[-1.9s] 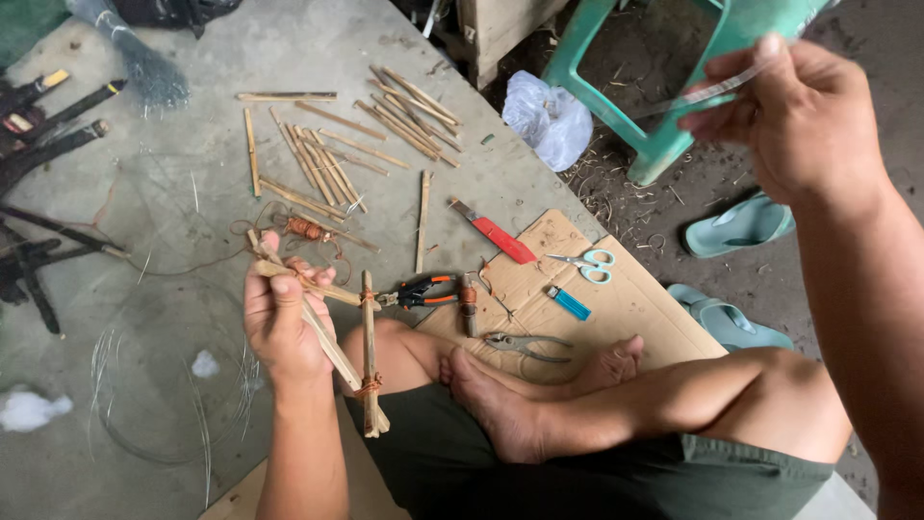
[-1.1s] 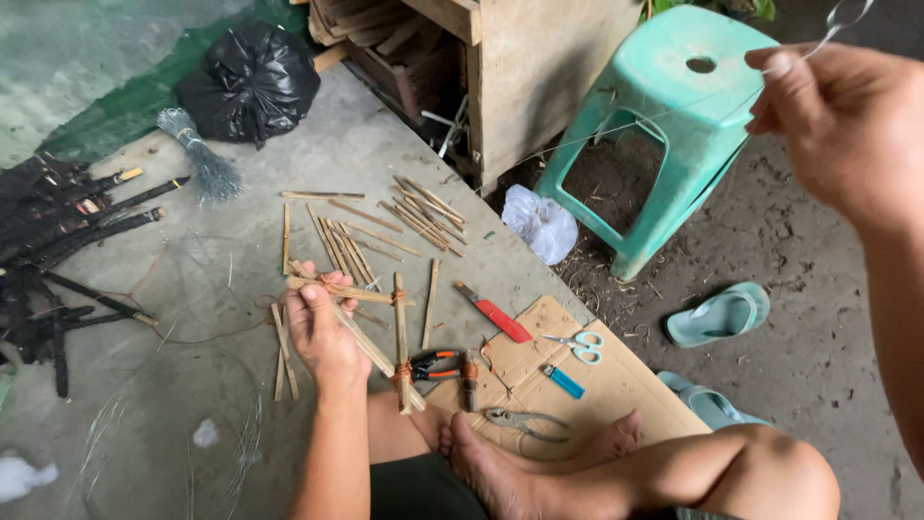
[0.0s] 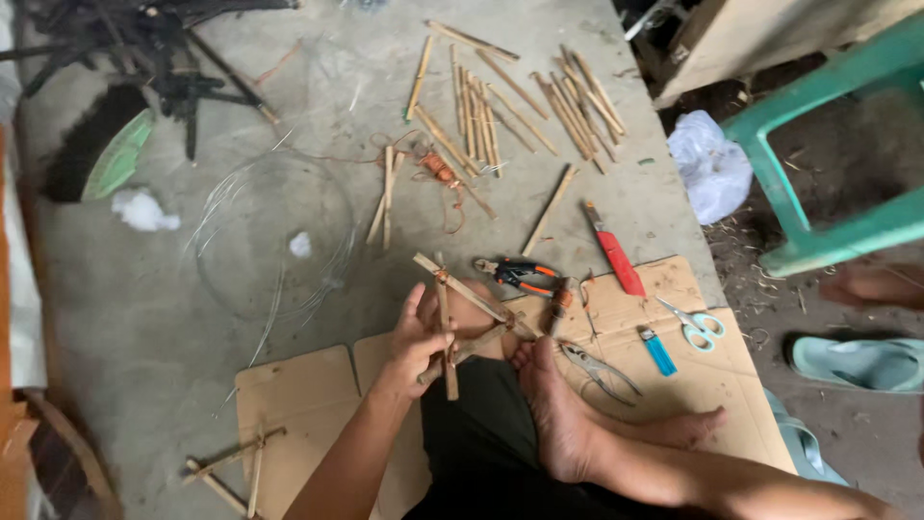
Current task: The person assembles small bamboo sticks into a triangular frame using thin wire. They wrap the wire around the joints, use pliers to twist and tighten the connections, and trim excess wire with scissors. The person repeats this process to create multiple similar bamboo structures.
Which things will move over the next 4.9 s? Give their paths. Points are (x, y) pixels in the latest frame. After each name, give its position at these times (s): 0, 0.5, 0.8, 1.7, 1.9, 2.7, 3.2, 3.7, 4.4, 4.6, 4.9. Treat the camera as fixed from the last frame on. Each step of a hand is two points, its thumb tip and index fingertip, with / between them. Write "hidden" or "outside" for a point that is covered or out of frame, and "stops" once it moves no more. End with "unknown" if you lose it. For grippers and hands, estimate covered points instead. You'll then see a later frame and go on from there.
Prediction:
triangular bamboo stick frame: (459, 321) (433, 224) (439, 205) (537, 208) (542, 170) outside outside (517, 79) (530, 77) (530, 92) (509, 182)
length of thin silver wire: (606, 342) (596, 310) (592, 324) (548, 326) (542, 304) (551, 258) (883, 161) (557, 238) (537, 371) (582, 395) (888, 360)
left hand: (448, 338)/(424, 285) (431, 231)/(407, 189) (437, 218)/(412, 163) (522, 183)/(526, 176) (534, 161)/(533, 121) outside outside (522, 101)/(526, 26) (523, 80)/(539, 59) (517, 90)/(532, 75) (517, 151)/(527, 128)
right hand: (551, 338)/(510, 338) (538, 348)/(505, 351) (566, 348)/(529, 345) (622, 407)/(591, 383) (581, 406)/(554, 389) (581, 353)/(558, 327) (838, 221)/(803, 215) (605, 334)/(584, 296) (689, 314)/(667, 297) (868, 249)/(819, 231) outside

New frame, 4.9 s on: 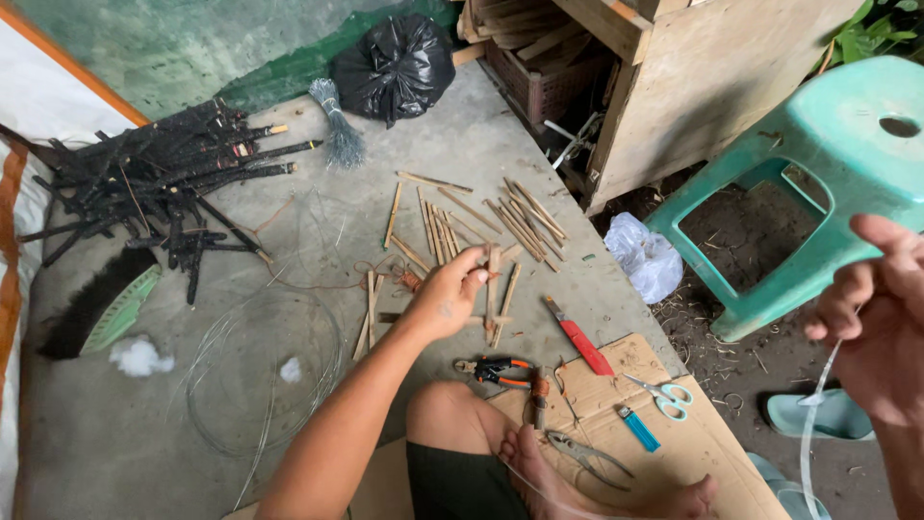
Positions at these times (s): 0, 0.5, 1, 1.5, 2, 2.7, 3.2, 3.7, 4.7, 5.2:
triangular bamboo stick frame: (479, 296) (500, 327) (492, 291) (536, 262) (511, 268) (532, 279) (526, 275) (539, 299) (568, 264) (551, 257)
length of thin silver wire: (811, 412) (552, 385) (549, 360) (547, 320) (565, 287) (561, 258) (551, 271) (550, 271) (610, 249) (621, 248)
left hand: (482, 271)/(488, 252) (503, 299)/(511, 263) (493, 257)/(505, 245) (533, 263)/(543, 244) (519, 256)/(537, 236) (532, 261)/(544, 256) (521, 263)/(532, 250) (525, 270)/(534, 273) (595, 259)/(608, 263) (623, 246)/(631, 252)
right hand: (900, 261)/(864, 233) (606, 472)/(573, 425) (632, 495)/(619, 481) (558, 373)/(550, 346) (604, 323)/(579, 318) (607, 284)/(596, 273) (589, 297)/(577, 283) (584, 287)/(569, 273) (628, 223)/(611, 239) (654, 230)/(638, 248)

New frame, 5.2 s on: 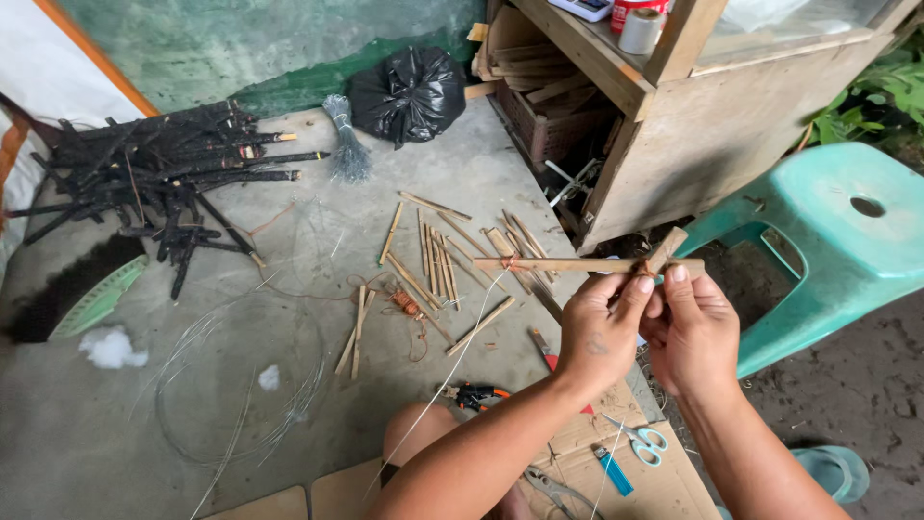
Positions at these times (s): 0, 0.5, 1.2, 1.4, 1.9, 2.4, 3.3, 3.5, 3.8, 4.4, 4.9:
triangular bamboo stick frame: (575, 280) (579, 290) (573, 301) (572, 303) (571, 308) (565, 307) (572, 284) (579, 271) (574, 293) (526, 309) (523, 306)
length of thin silver wire: (645, 282) (627, 299) (618, 305) (618, 306) (621, 316) (621, 320) (618, 322) (622, 298) (611, 324) (589, 344) (583, 347)
left hand: (649, 280)/(656, 286) (624, 297)/(620, 307) (625, 305)/(618, 311) (619, 306)/(614, 317) (617, 313)/(611, 318) (620, 316)/(612, 323) (604, 318)/(590, 332) (602, 269)/(602, 295) (610, 334)/(592, 346) (584, 349)/(578, 344) (582, 340)/(578, 338)
right hand: (680, 268)/(662, 283) (645, 312)/(631, 308) (634, 324)/(622, 317) (637, 325)/(624, 319) (639, 331)/(626, 322) (632, 340)/(618, 327) (644, 351)/(633, 355) (646, 328)/(636, 326) (642, 334)/(634, 337) (615, 359)/(614, 353) (596, 378)/(592, 368)

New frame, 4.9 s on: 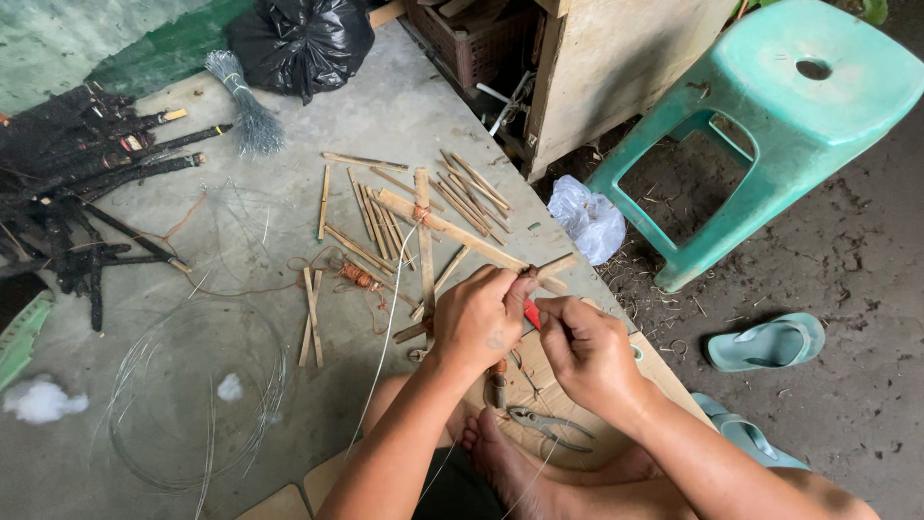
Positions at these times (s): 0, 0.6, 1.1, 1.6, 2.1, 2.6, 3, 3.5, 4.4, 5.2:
triangular bamboo stick frame: (459, 260) (465, 266) (494, 304) (465, 305) (461, 281) (456, 255) (508, 190) (471, 368) (460, 366) (483, 383)
length of thin silver wire: (528, 289) (524, 293) (524, 306) (541, 344) (521, 294) (517, 239) (530, 143) (491, 306) (478, 321) (495, 319)
left hand: (526, 282)/(522, 280) (520, 279)/(511, 299) (527, 314)/(519, 334) (522, 352)/(508, 356) (511, 316)/(503, 306) (516, 249)/(507, 234) (574, 250)/(556, 227) (507, 321)/(506, 298) (481, 331)/(471, 311) (496, 332)/(492, 321)
right hand: (546, 318)/(541, 309) (539, 327)/(532, 318) (540, 333)/(531, 328) (558, 339)/(550, 331) (536, 297)/(538, 302) (532, 238)/(540, 239) (539, 165)/(538, 159) (524, 317)/(512, 308) (506, 310)/(503, 304) (516, 315)/(516, 310)

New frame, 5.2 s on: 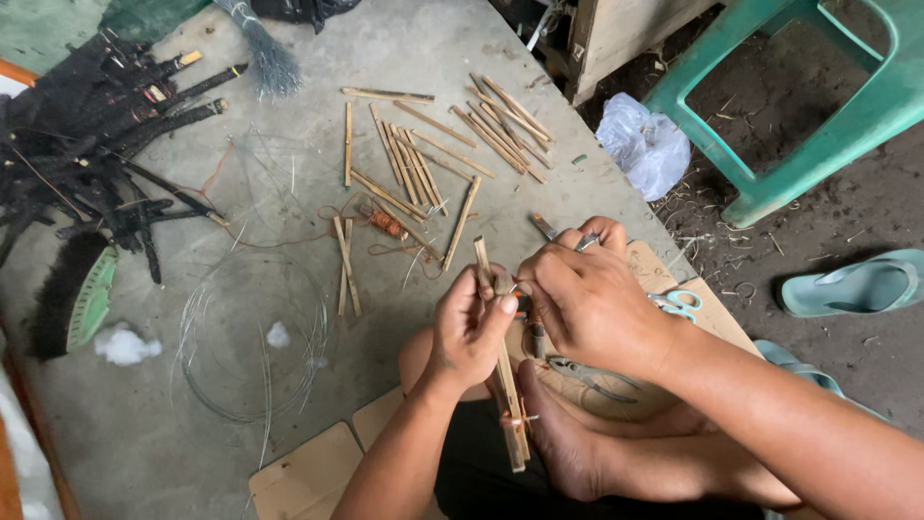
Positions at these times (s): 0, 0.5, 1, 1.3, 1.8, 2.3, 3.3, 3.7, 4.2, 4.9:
triangular bamboo stick frame: (500, 354) (490, 348) (467, 320) (474, 313) (480, 332) (474, 350) (480, 396) (480, 385) (475, 379) (479, 386)
length of thin silver wire: (510, 290) (492, 263) (486, 245) (503, 242) (522, 262) (517, 262) (528, 352) (523, 332) (524, 318) (527, 310)
gray metal pliers: (588, 377) (588, 377) (574, 379) (611, 388) (648, 305) (573, 260) (593, 356) (585, 339) (586, 318) (583, 314)
left hand: (512, 301)/(509, 289) (491, 268)/(493, 264) (471, 257)/(471, 250) (490, 249)/(492, 237) (510, 266)/(501, 260) (502, 273)/(499, 281) (522, 372)/(523, 346) (526, 352)/(522, 339) (517, 327)/(521, 323) (513, 316)/(511, 324)
right hand: (532, 289)/(530, 285) (601, 298)/(608, 272) (598, 413)/(595, 365) (638, 406)/(635, 390) (685, 302)/(646, 228) (619, 289)/(550, 226) (659, 388)/(583, 334) (649, 372)/(598, 335) (648, 332)/(584, 266) (645, 307)/(577, 249)

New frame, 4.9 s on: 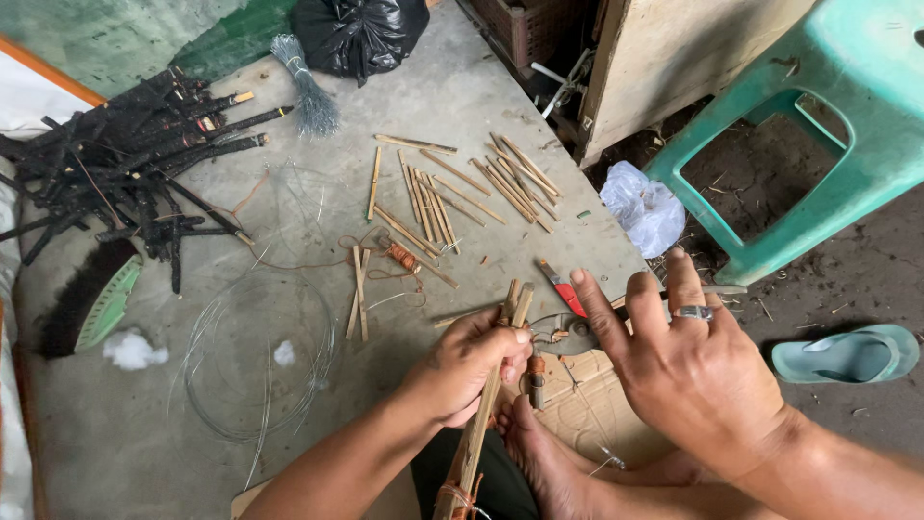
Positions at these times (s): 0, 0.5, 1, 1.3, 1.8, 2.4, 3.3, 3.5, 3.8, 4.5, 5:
triangular bamboo stick frame: (484, 404) (482, 403) (491, 401) (498, 404) (492, 396) (495, 388) (486, 388) (469, 377) (467, 350) (489, 375) (491, 378)
length of thin silver wire: (534, 328) (533, 330) (538, 331) (543, 343) (535, 340) (537, 312) (544, 332) (529, 315) (529, 304) (525, 289) (532, 283)
gray metal pliers: (588, 332) (583, 330) (595, 334) (603, 346) (598, 352) (604, 299) (626, 328) (710, 259) (684, 272) (586, 296) (581, 301)
left hand: (519, 337)/(518, 345) (519, 336)/(515, 347) (530, 345)/(529, 345) (540, 355)/(538, 348) (537, 358)/(543, 334) (518, 306)/(537, 315) (512, 313)/(533, 320) (501, 298)/(520, 300) (506, 293)/(527, 270) (510, 271)/(518, 290) (511, 273)/(518, 301)
right hand: (646, 326)/(583, 266) (639, 336)/(575, 280) (665, 340)/(610, 282) (676, 370)/(617, 314) (653, 394)/(641, 392) (661, 316)/(614, 255) (675, 359)/(618, 326) (732, 345)/(669, 266) (723, 340)/(674, 244) (617, 332)/(588, 263) (613, 327)/(565, 268)

